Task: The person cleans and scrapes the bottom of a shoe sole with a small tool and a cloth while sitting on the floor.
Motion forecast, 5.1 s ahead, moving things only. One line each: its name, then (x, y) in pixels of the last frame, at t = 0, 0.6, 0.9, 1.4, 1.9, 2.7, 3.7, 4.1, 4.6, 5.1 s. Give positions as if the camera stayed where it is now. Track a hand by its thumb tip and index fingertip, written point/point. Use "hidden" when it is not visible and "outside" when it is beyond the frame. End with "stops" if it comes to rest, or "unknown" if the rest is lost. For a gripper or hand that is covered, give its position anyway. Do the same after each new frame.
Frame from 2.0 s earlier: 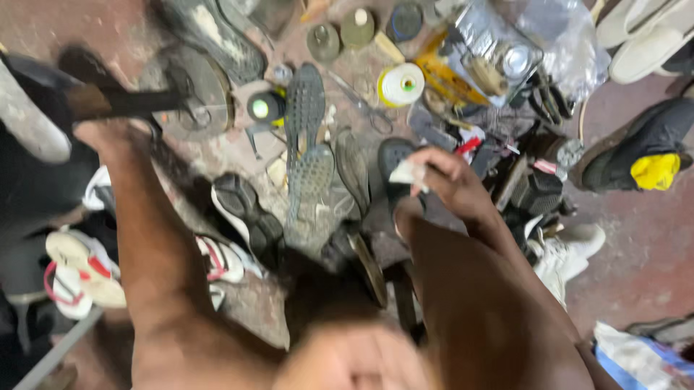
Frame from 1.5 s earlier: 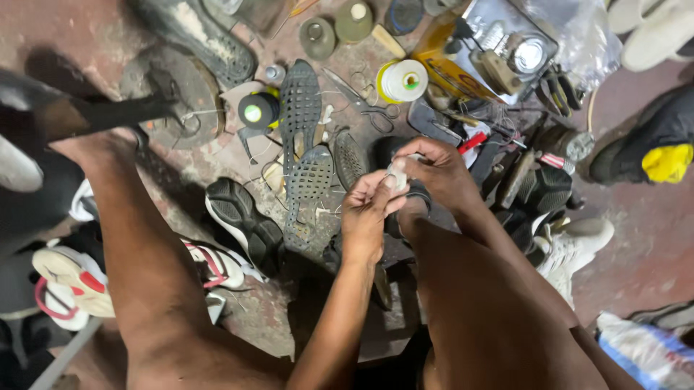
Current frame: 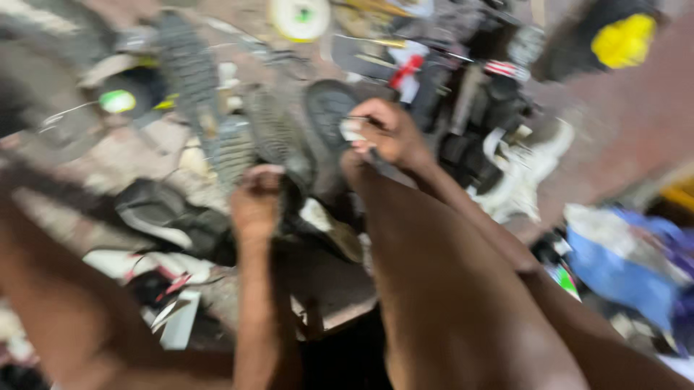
small whitish cloth rag: (352, 130) (408, 154) (407, 156) (407, 159) (400, 132) (274, 115) (282, 111) (285, 112) (284, 101) (332, 98)
clear glass bottle: outside outside outside outside (125, 0) (285, 155) (280, 165) (283, 167) (282, 135) (136, 40)
left hand: (276, 172)/(271, 169) (211, 152)/(216, 160) (210, 154)/(213, 161) (156, 17)/outside outside (311, 165)/(274, 141) (306, 173)/(273, 156) (308, 173)/(274, 157) (308, 153)/(266, 130) (190, 51)/(110, 19)
right hand: (358, 124)/(354, 122) (405, 155)/(404, 154) (443, 181)/(442, 173) (409, 151)/(405, 151) (403, 131)/(399, 124) (280, 115)/(273, 106) (287, 111)/(276, 110) (284, 108)/(277, 110) (289, 99)/(275, 94) (343, 81)/(325, 78)

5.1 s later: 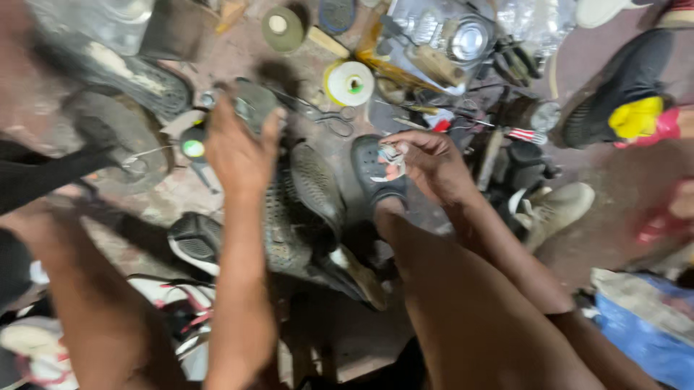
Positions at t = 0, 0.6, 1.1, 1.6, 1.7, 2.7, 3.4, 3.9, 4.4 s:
small whitish cloth rag: (390, 159) (405, 164) (437, 176) (498, 241) (508, 250) outside hidden outside outside
clear glass bottle: (253, 106) (263, 52) (217, 38) (217, 38) (217, 38) (217, 38) hidden hidden hidden
sneaker with peeling grey outsole: (338, 238) (338, 238) (338, 238) (319, 257) (323, 269) hidden outside outside outside
left hand: (279, 111)/(227, 85) (274, 73)/(219, 35) (324, 220)/(271, 208) (304, 218)/(291, 206) (302, 218)/(286, 204) unknown
right hand: (403, 146)/(386, 142) (415, 158)/(401, 151) (452, 170)/(434, 162) (515, 239)/(497, 226) (525, 251)/(508, 236) unknown

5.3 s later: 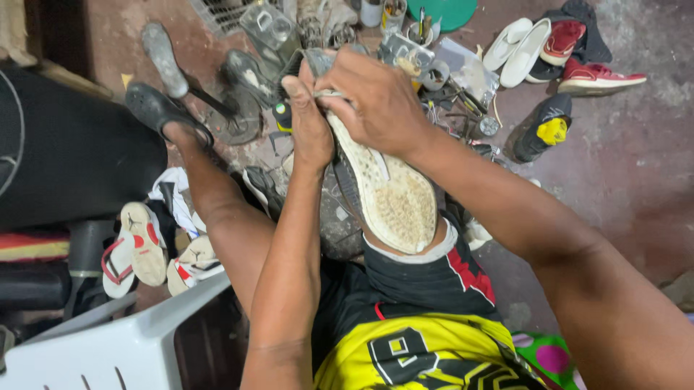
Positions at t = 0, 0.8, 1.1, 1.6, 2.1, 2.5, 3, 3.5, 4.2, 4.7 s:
small whitish cloth rag: (329, 95) (355, 189) (347, 117) (337, 120) (327, 140) (358, 160) (356, 194) (375, 179) (367, 178) (343, 175)
sneaker with peeling grey outsole: (374, 173) (348, 159) (357, 169) (350, 174) (355, 181) (354, 152) (364, 145) (346, 162) (318, 173) (315, 165)
left hand: (287, 91)/(326, 58) (271, 88)/(302, 59) (272, 101)/(308, 72) (262, 112)/(290, 78) (292, 97)/(308, 78) (318, 58)/(325, 67) (344, 58)/(331, 63) (309, 78)/(313, 74) (285, 112)/(246, 98) (321, 139)/(241, 105)
right hand: (328, 107)/(332, 95) (359, 195)/(352, 185) (352, 123)/(354, 120) (337, 123)/(340, 111) (334, 151)/(334, 139) (353, 166)/(354, 153) (360, 200)/(357, 191) (375, 181)/(370, 173) (365, 187)/(356, 172) (344, 179)/(343, 169)

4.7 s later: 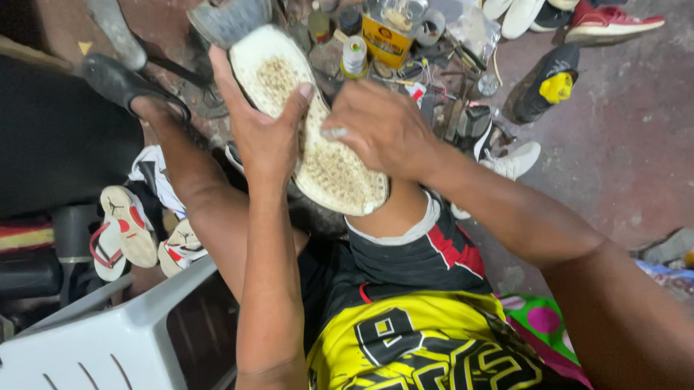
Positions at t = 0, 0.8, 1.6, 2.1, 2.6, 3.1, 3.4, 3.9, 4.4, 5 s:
small whitish cloth rag: (334, 132) (349, 143) (421, 126) (332, 182) (403, 125) (273, 88) (285, 136) (293, 174) (252, 177) (239, 130)
sneaker with peeling grey outsole: (304, 119) (311, 119) (307, 114) (314, 105) (303, 106) (300, 172) (283, 155) (240, 149) (236, 139) (282, 151)
left hand: (311, 90)/(217, 45) (312, 87)/(228, 40) (279, 67)/(256, 51) (289, 57)/(274, 49) (275, 67)/(231, 41) (295, 157)/(230, 109) (226, 156)/(246, 132) (171, 138)/(208, 91) (193, 163)/(227, 114) (240, 145)/(269, 126)
right hand: (335, 136)/(334, 125) (355, 156)/(346, 149) (414, 131)/(413, 119) (350, 184)/(333, 179) (403, 129)/(399, 115) (260, 94)/(262, 92) (277, 144)/(278, 139) (287, 185)/(282, 176) (256, 177)/(252, 174) (239, 131)/(235, 121)

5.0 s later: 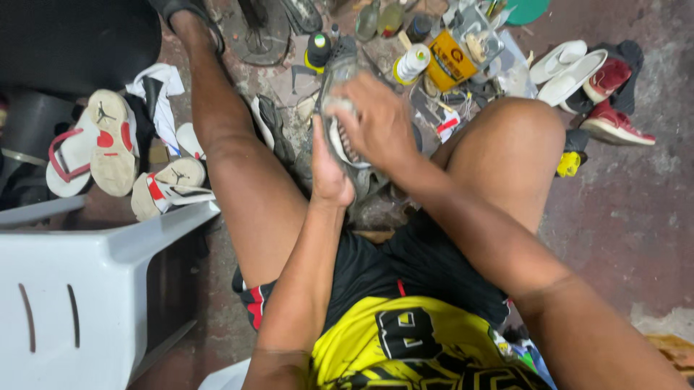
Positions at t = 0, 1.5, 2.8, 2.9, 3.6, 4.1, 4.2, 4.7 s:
small whitish cloth rag: (337, 108) (343, 110) (339, 188) (344, 161) hidden hidden hidden hidden
sneaker with peeling grey outsole: (349, 141) (343, 144) (320, 133) (318, 136) (339, 140) (356, 131) (353, 138) (362, 143)
left hand: (310, 119)/(345, 110) (301, 126)/(335, 109) (262, 121)/(315, 82) (259, 122)/(307, 84) (279, 133)/(326, 103) (319, 108)/(349, 99) (315, 110)/(344, 102) (330, 116)/(362, 102)
right hand: (336, 110)/(338, 98) (341, 116)/(341, 104) (342, 190)/(335, 182) (348, 165)/(340, 157) (356, 133)/(358, 124) (354, 100)/(363, 91) (367, 126)/(370, 116) (370, 109)/(372, 100)

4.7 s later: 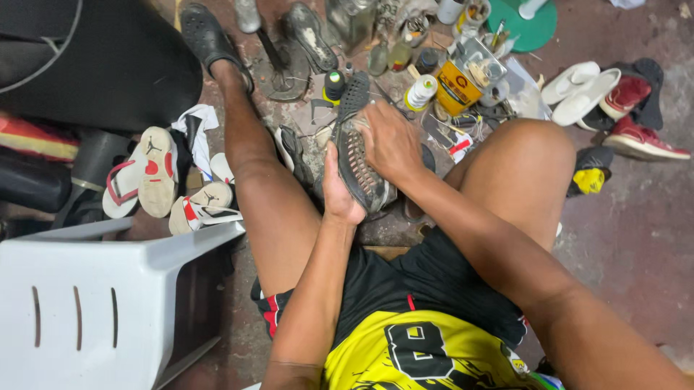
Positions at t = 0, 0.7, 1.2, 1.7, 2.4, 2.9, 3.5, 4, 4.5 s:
small whitish cloth rag: hidden (344, 144) (362, 120) (520, 79) (506, 135) (468, 144) (445, 161) (454, 158) (457, 155)
sneaker with peeling grey outsole: (361, 168) (359, 178) (356, 169) (356, 187) (373, 184) (376, 178) (387, 158) stops
left hand: (328, 146)/(357, 131) (331, 149)/(358, 135) (312, 148)/(353, 133) (327, 166)/(362, 153) (372, 143)/(374, 154) (382, 116)/(370, 117) (441, 158)/(443, 160) (449, 159)/(447, 155) unknown
right hand: (363, 137)/(364, 128) (353, 141)/(352, 135) (364, 130)/(364, 122) (523, 88)/(521, 81) (514, 124)/(511, 124) (472, 142)/(469, 143) (451, 153)/(451, 153) (458, 155)/(455, 157) (462, 152)/(459, 150)

